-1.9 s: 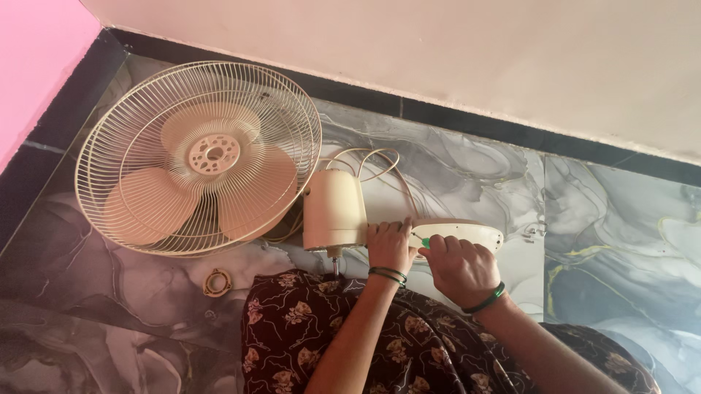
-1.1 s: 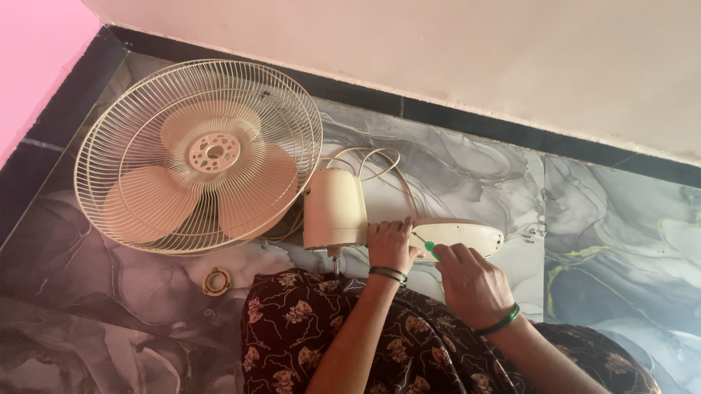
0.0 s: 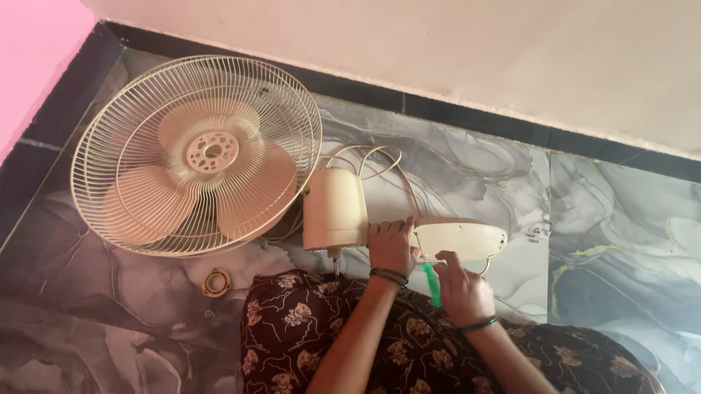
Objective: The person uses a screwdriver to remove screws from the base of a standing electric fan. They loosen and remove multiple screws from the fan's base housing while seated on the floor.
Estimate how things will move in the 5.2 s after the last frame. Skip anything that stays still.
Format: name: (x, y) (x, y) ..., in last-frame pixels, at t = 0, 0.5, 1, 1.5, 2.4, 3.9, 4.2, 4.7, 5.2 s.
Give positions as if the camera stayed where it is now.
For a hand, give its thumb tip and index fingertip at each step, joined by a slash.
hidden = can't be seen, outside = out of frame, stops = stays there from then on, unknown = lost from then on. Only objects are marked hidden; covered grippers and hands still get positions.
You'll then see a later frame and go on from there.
green-handled screwdriver: (429, 273) (428, 292) (446, 291) (449, 279) (439, 258) (438, 265) (441, 257) stops
right hand: (436, 266)/(439, 259) (419, 296)/(421, 280) (429, 284)/(438, 287) (451, 290)/(451, 277) (438, 264)/(441, 252) (448, 264)/(435, 257) (450, 270)/(440, 248) (437, 259)/(436, 256) (454, 269)/(449, 248)

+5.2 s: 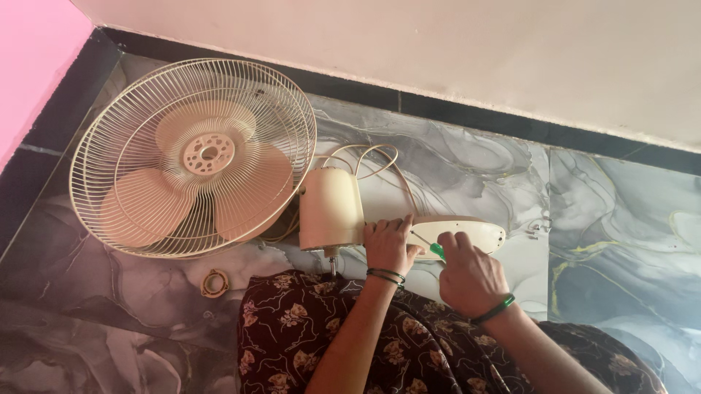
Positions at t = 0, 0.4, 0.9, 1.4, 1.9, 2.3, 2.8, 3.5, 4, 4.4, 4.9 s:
green-handled screwdriver: (436, 248) (429, 248) (434, 241) (429, 249) (424, 246) (440, 239) (428, 244) (443, 244) (429, 245) (442, 244) (421, 241)
right hand: (450, 266)/(445, 244) (431, 260)/(437, 255) (435, 239)/(446, 243) (444, 265)/(435, 253) (417, 255)/(429, 254) (446, 240)/(455, 228) (443, 259)/(440, 254) (446, 251)/(450, 231) (433, 258)/(439, 256) (453, 243)/(449, 244) (433, 253)/(428, 250)

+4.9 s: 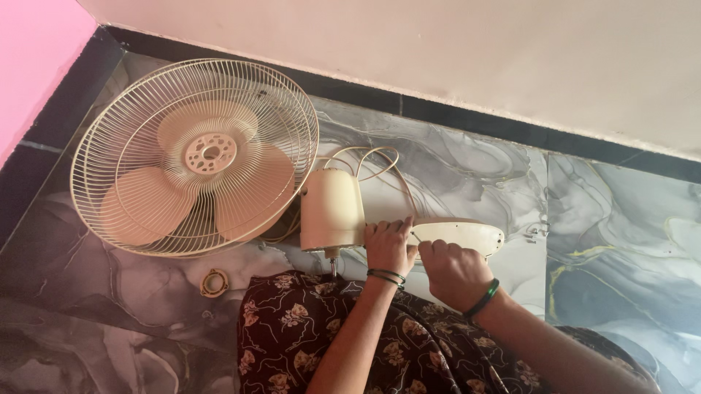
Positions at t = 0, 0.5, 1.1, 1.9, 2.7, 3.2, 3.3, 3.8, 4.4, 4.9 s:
green-handled screwdriver: (423, 243) (443, 247) (434, 242) (427, 243) (440, 250) (440, 246) (437, 246) (431, 243) (438, 251) (459, 262)
left hand: (416, 249)/(410, 216) (424, 251)/(411, 216) (424, 252)/(409, 216) (423, 251)/(410, 216) (423, 251)/(409, 213) (420, 240)/(412, 218) (421, 239)/(411, 220) (413, 234)/(413, 225) stops
right hand: (435, 255)/(429, 252) (448, 249)/(456, 240) (440, 244)/(445, 245) (438, 257)/(437, 251) (443, 256)/(443, 243) (442, 250)/(440, 240) (440, 250)/(439, 241) (435, 240)/(440, 248) (440, 259)/(443, 248) (462, 268)/(464, 256)

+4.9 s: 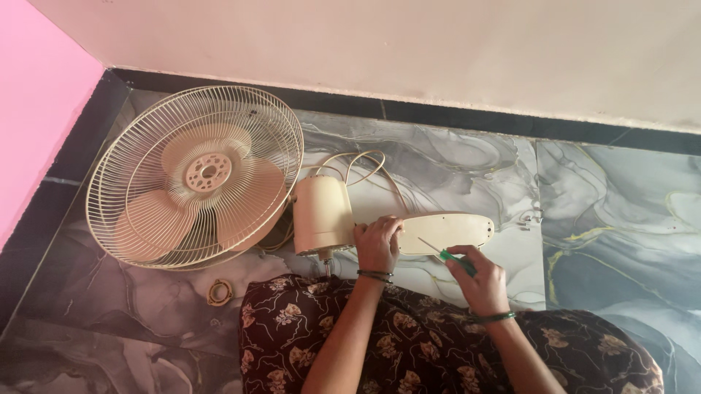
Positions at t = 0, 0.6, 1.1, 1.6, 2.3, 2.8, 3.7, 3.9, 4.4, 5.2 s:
green-handled screwdriver: (446, 255) (448, 259) (444, 258) (440, 262) (430, 263) (430, 263) (435, 254) (435, 252) (433, 251) (426, 237)
left hand: (399, 230)/(401, 224) (410, 236)/(399, 219) (418, 244)/(401, 218) (417, 245)/(395, 228) (413, 246)/(396, 229) (413, 245)/(396, 228) (416, 246)/(398, 227) stops
right hand: (449, 260)/(451, 249) (457, 266)/(451, 255) (447, 270)/(441, 260) (441, 274)/(440, 256) (429, 271)/(431, 254) (428, 272)/(431, 255) (436, 258)/(437, 246) (435, 255)/(435, 243) (432, 255)/(433, 242) (427, 241)/(432, 237)

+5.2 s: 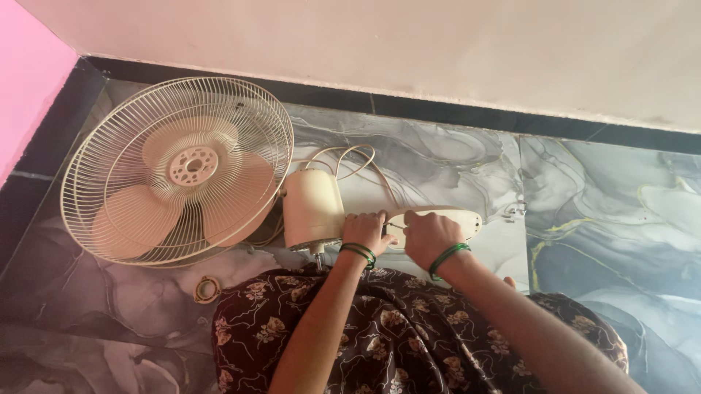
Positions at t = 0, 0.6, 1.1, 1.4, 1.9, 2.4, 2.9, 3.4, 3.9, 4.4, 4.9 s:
left hand: (399, 241)/(381, 223) (391, 236)/(383, 221) (399, 241)/(382, 222) (400, 239)/(383, 220) (388, 224)/(354, 182) (379, 243)/(354, 192) (398, 227)/(385, 210) (396, 228)/(387, 210) (396, 231)/(393, 206) (395, 219)/(393, 215) (391, 217)/(392, 216)
right hand: (408, 231)/(413, 227) (414, 249)/(399, 238) (415, 230)/(411, 231) (413, 241)/(413, 224) (411, 242)/(408, 233) (418, 238)/(410, 222) (418, 231)/(414, 221) (415, 233)/(405, 220) (413, 223)/(412, 219) (409, 223)/(409, 222) (429, 234)/(414, 215)

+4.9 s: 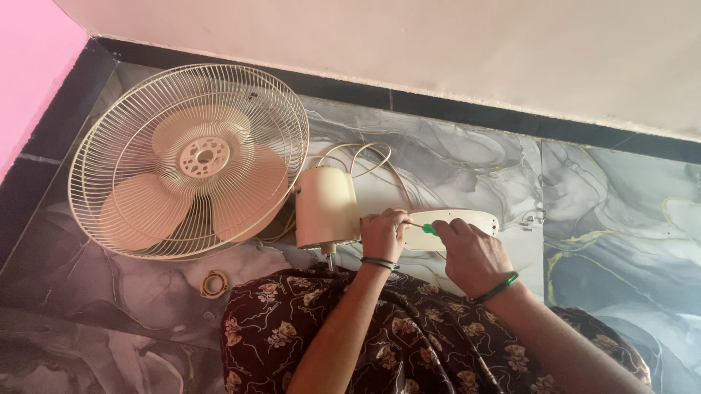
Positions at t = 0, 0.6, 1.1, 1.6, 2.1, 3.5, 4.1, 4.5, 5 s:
green-handled screwdriver: (428, 229) (424, 223) (423, 219) (419, 216) (418, 217) (415, 215) (417, 219) (425, 220) (420, 216)
right hand: (450, 244)/(435, 224) (424, 219)/(445, 225) (432, 222)/(436, 218) (423, 226)/(425, 200) (418, 212)/(440, 213) (409, 218)/(422, 212) (435, 229)/(428, 221) (426, 222)/(441, 224) (421, 220)/(435, 219)

